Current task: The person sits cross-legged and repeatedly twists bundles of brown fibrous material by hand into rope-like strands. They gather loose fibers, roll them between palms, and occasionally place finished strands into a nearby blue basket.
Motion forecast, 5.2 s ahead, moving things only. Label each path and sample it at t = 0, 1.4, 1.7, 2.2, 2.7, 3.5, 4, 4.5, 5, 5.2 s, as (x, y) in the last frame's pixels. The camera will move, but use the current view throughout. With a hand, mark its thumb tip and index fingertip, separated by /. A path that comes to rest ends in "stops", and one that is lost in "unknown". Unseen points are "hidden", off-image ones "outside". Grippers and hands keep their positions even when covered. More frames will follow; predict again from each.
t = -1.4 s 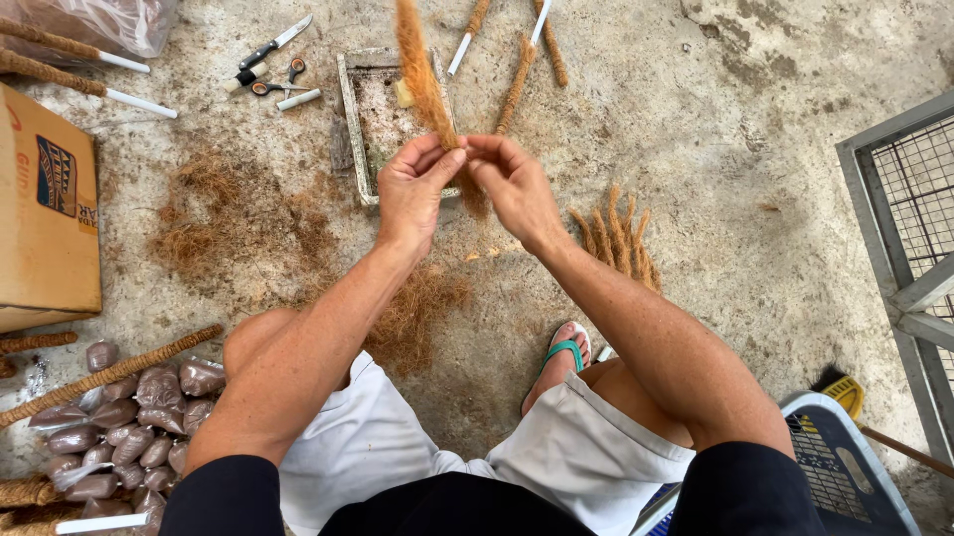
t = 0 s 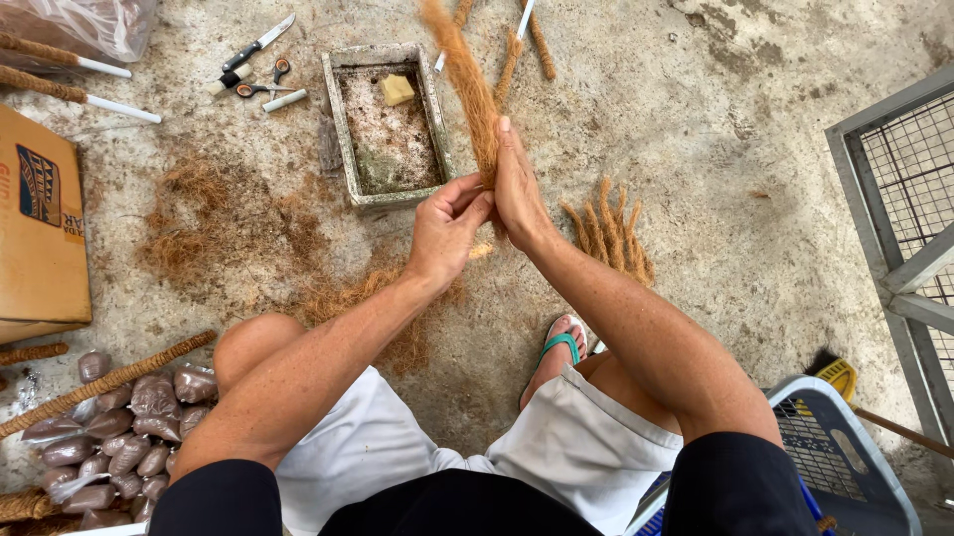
brown coir fiber bundle: (480, 116) (600, 139) (725, 103) (608, 142) (524, 173) (544, 163) (556, 159) (578, 149) (516, 172) (528, 165)
brown coir fiber bundle: hidden hidden (501, 218) (420, 274) stops
left hand: (491, 200)/(493, 177) (516, 218)/(518, 221) (486, 237)/(482, 242) (470, 227)/(458, 193) (504, 204)/(505, 195) (511, 210)/(506, 199) (516, 211)/(511, 201) (506, 214)/(505, 205) (513, 220)/(503, 167) (501, 211)/(502, 194)
right hand: (514, 127)/(500, 117) (625, 104)/(617, 111) (754, 78)/(741, 85) (603, 136)/(611, 107) (534, 163)/(523, 148) (583, 124)/(580, 122) (610, 111)/(606, 108) (648, 97)/(643, 102) (552, 143)/(552, 141) (571, 127)/(574, 128)

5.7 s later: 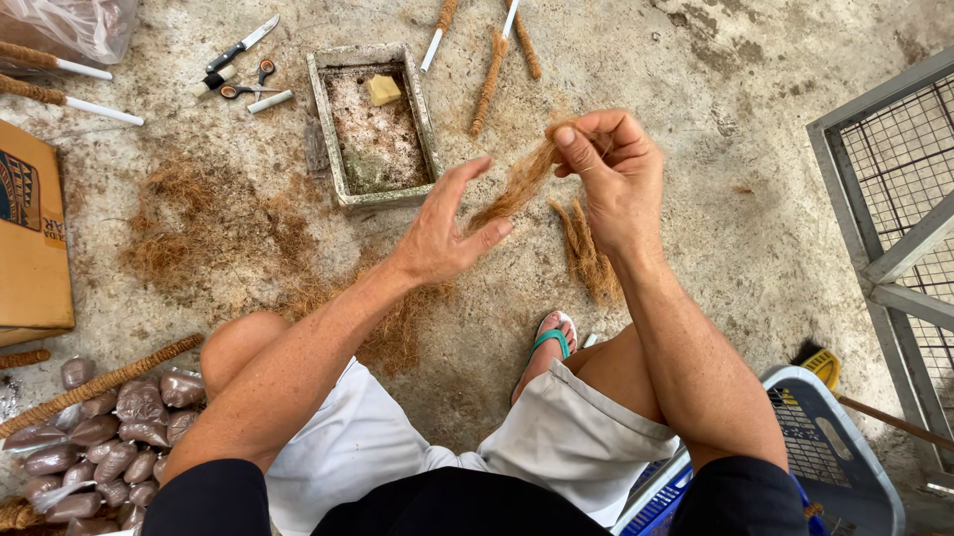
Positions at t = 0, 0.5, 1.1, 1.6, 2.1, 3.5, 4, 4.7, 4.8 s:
brown coir fiber bundle: (525, 179) (468, 184) (466, 177) (427, 214) (428, 206) (482, 169) (434, 145) stops
left hand: (504, 228)/(485, 162) (475, 188)/(490, 185) (466, 201)/(460, 149) (402, 149)/(423, 111) (405, 154)/(390, 97) (477, 177)/(484, 161) (429, 140)/(422, 121) (430, 141)/(423, 122) (440, 148)/(433, 130)
right hand: (564, 134)/(567, 132) (503, 172)/(523, 113) (480, 178)/(469, 160) (432, 222)/(421, 200) (430, 222)/(429, 165) (502, 107)/(485, 92) (439, 187)/(457, 113) (444, 199)/(455, 135) (453, 188)/(455, 142)

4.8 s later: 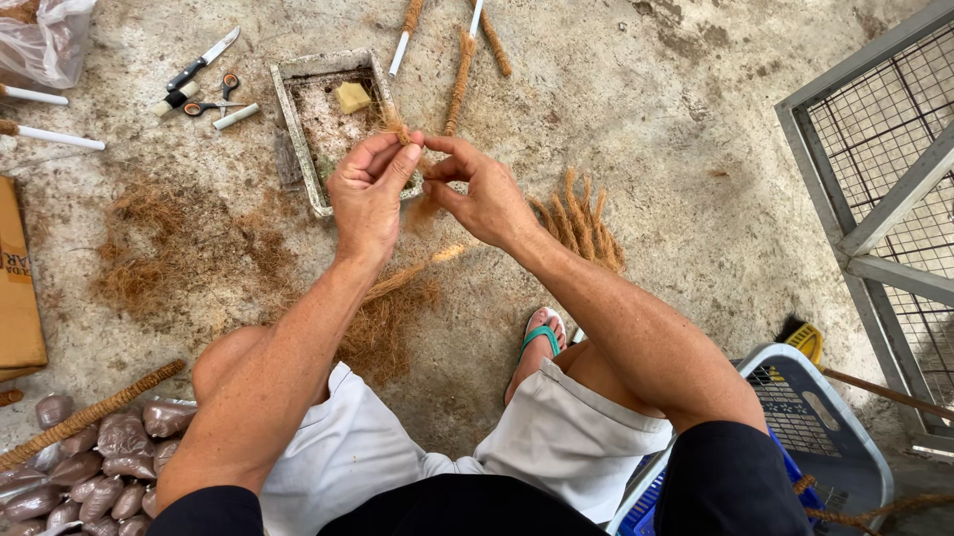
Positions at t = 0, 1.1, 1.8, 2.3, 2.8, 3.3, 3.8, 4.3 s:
brown coir fiber bundle: (407, 152) (410, 156) (381, 193) (365, 213) (368, 130) (382, 175) (351, 151) (449, 107)
left hand: (411, 151)/(404, 133) (395, 168)/(433, 138) (448, 184)/(471, 147) (375, 156)/(394, 153) (367, 155)/(376, 147) (353, 138)/(381, 140) (333, 136)/(371, 112) (440, 180)/(439, 114)
right hand: (428, 190)/(428, 144) (441, 135)/(420, 92) (398, 99)/(427, 63) (374, 136)/(384, 111) (372, 135)/(367, 122) (387, 176)/(375, 175) (366, 164)/(378, 126) (462, 64)/(464, 45)

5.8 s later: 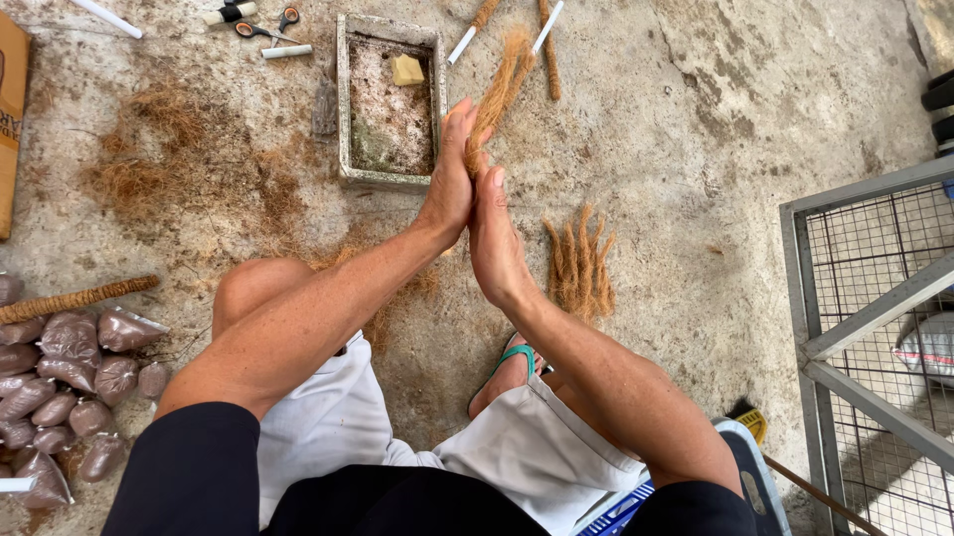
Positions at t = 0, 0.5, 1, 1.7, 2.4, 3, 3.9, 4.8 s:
brown coir fiber bundle: (492, 112) (531, 128) (554, 145) (533, 142) (480, 157) (517, 163) (504, 173) (545, 175)
left hand: (456, 125)/(468, 102) (509, 187)/(517, 136) (544, 234)/(554, 189) (523, 190)/(525, 173) (454, 131)/(457, 88) (531, 210)/(536, 168) (499, 167)/(502, 137) (539, 216)/(542, 167)
right hand: (501, 177)/(479, 152) (551, 145)/(538, 113) (625, 127)/(597, 111) (527, 140)/(528, 119) (507, 181)/(479, 152) (579, 126)/(562, 100) (524, 136)/(520, 112) (606, 122)/(596, 84)

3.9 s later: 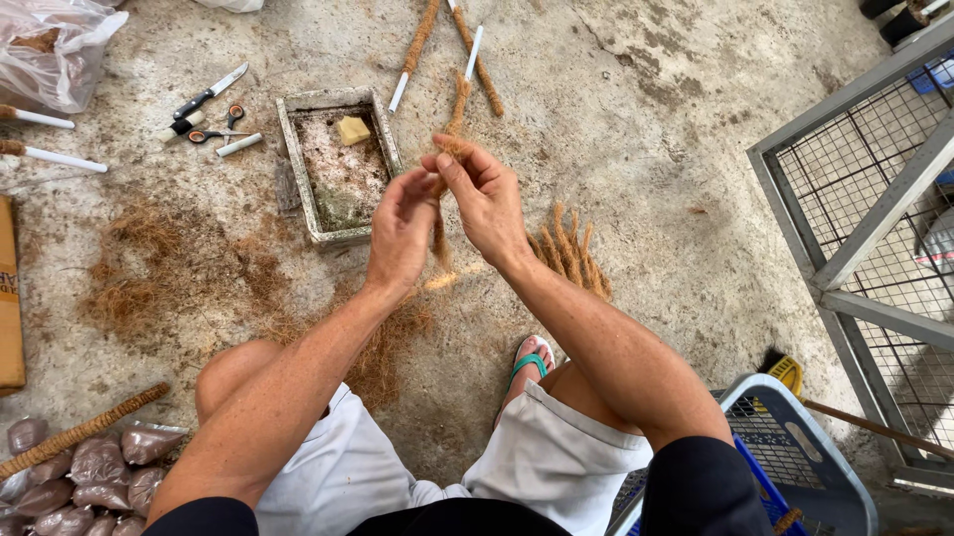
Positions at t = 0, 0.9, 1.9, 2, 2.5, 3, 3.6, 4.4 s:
brown coir fiber bundle: (440, 201) (474, 192) (487, 196) (526, 197) (564, 244) hidden hidden hidden
left hand: (432, 197)/(429, 168) (478, 231)/(471, 185) (423, 198)/(399, 167) (421, 201)/(403, 175) (416, 203)/(404, 180) (404, 206)/(395, 184) (391, 201)/(385, 184) (384, 185)/(376, 168)
right hand: (444, 163)/(435, 142) (509, 130)/(501, 96) (488, 199)/(482, 192) (520, 192)/(517, 184) (572, 210)/(589, 199) (487, 303)/(485, 281) (403, 307)/(400, 301) (402, 278)/(399, 275)

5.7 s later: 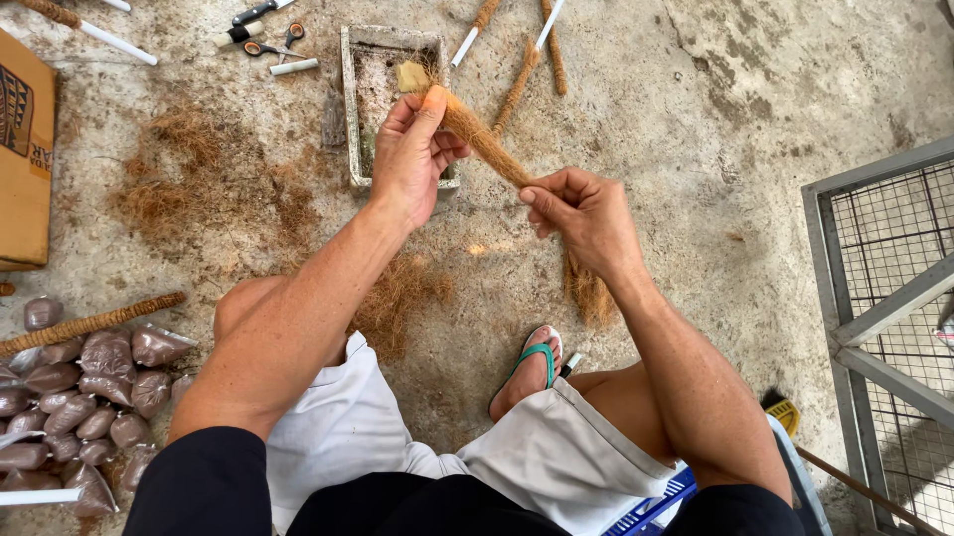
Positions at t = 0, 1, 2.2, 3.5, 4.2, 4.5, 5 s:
brown coir fiber bundle: (481, 141) (460, 160) (447, 192) (533, 177) (488, 206) (472, 202) (480, 202)
left hand: (438, 99)/(442, 108) (421, 91)/(430, 92) (445, 100)/(459, 107) (516, 195)/(528, 159) (469, 148)/(488, 134) (461, 142)/(486, 123) (456, 153)/(461, 96)
right hand: (529, 196)/(528, 194) (487, 243)/(483, 236) (474, 254)/(473, 228) (511, 197)/(515, 180) (488, 212)/(478, 185) (476, 212)/(473, 193) (469, 226)/(478, 161)

